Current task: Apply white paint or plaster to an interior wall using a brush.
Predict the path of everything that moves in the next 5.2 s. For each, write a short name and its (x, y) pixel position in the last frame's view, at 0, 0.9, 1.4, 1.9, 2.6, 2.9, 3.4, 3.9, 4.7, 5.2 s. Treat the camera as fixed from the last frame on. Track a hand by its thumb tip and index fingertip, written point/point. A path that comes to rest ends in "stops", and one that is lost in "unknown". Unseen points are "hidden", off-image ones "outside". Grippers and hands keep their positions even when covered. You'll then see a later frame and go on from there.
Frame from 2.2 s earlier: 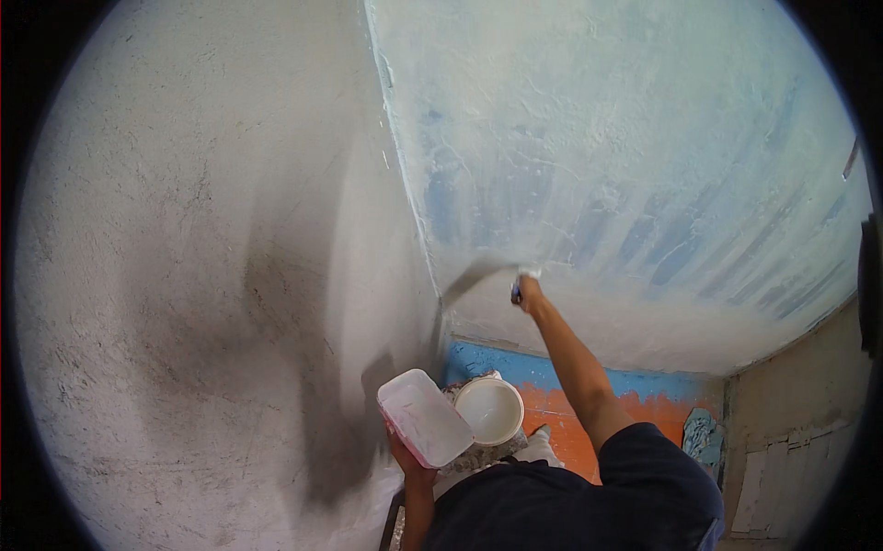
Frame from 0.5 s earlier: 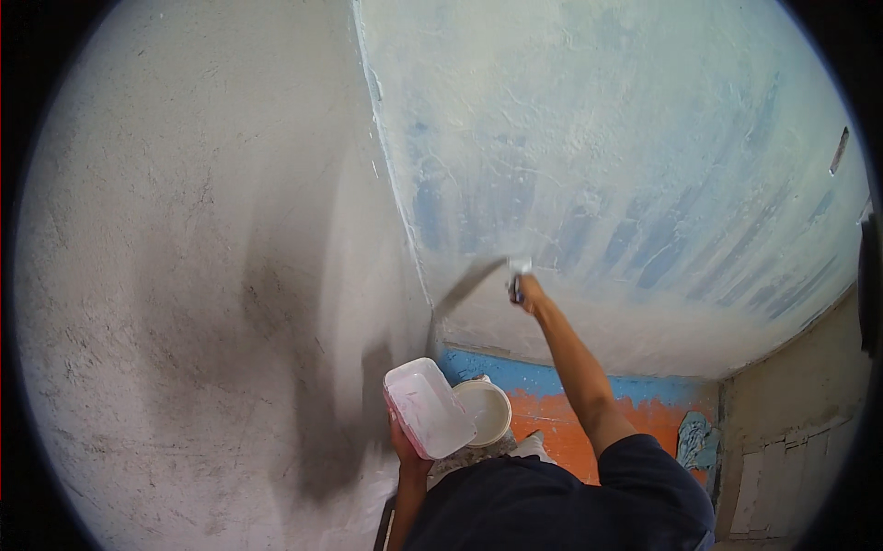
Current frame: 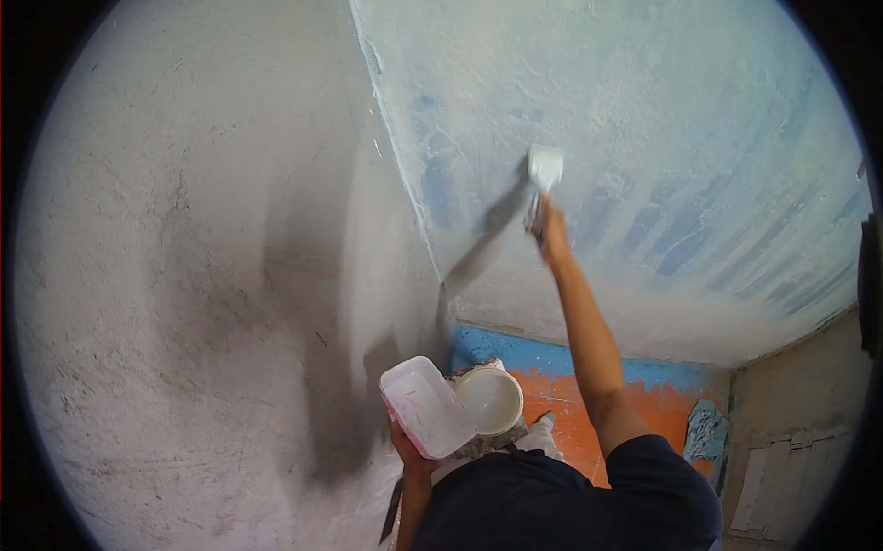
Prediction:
wide paintbrush with blue handle tip: (542, 186) (505, 239) (494, 99) (500, 269) (513, 294) (561, 89) (543, 291) (565, 97) (557, 63) (532, 289)
pink rectangular plastic paint tub: (426, 408) (423, 412) (421, 406) (428, 405) (440, 395) (435, 395) (456, 391) (454, 397) (447, 400) (445, 413)
left hand: (390, 412)/(411, 391) (389, 411)/(413, 389) (387, 407)/(410, 386) (389, 406)/(411, 387) (402, 395)/(427, 376) (400, 393)/(424, 373) (407, 393)/(433, 373) (418, 396)/(443, 376) (408, 402)/(434, 381) (401, 414)/(424, 397)
right hand: (546, 195)/(535, 208) (507, 238)/(497, 251) (491, 115)/(480, 123) (488, 254)/(484, 257) (505, 273)/(501, 281) (558, 112)/(547, 120) (533, 266)/(525, 273) (562, 115)/(550, 136) (554, 66)/(542, 74) (520, 273)/(515, 281)

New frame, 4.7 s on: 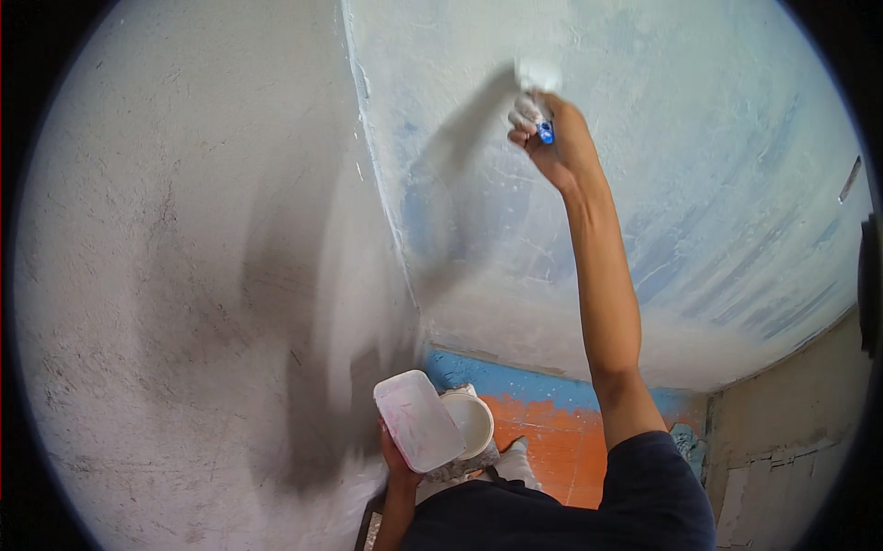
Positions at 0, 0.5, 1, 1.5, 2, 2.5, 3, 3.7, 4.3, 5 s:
wide paintbrush with blue handle tip: (539, 96) (506, 316) (491, 115) (473, 290) (450, 189) (434, 200) (491, 373) (617, 426) (705, 446) (683, 452)
pink rectangular plastic paint tub: (418, 422) (416, 434) (408, 428) (393, 435) (401, 430) (384, 439) (438, 421) (553, 420) (630, 443) (643, 457)
left hand: (380, 421)/(406, 402) (373, 434)/(396, 417) (372, 428)/(396, 411) (358, 435)/(380, 418) (367, 430)/(389, 414) (356, 440)/(378, 422) (399, 416)/(430, 401) (519, 409)/(540, 395) (606, 443)/(618, 414) (623, 445)/(640, 428)
right hand: (537, 99)/(524, 107) (494, 300)/(490, 307) (488, 120)/(476, 133) (469, 279)/(466, 282) (458, 195)/(447, 214) (444, 198)/(438, 208) (504, 380)/(498, 397) (649, 445)/(644, 437) (719, 470)/(714, 464) (692, 462)/(692, 453)

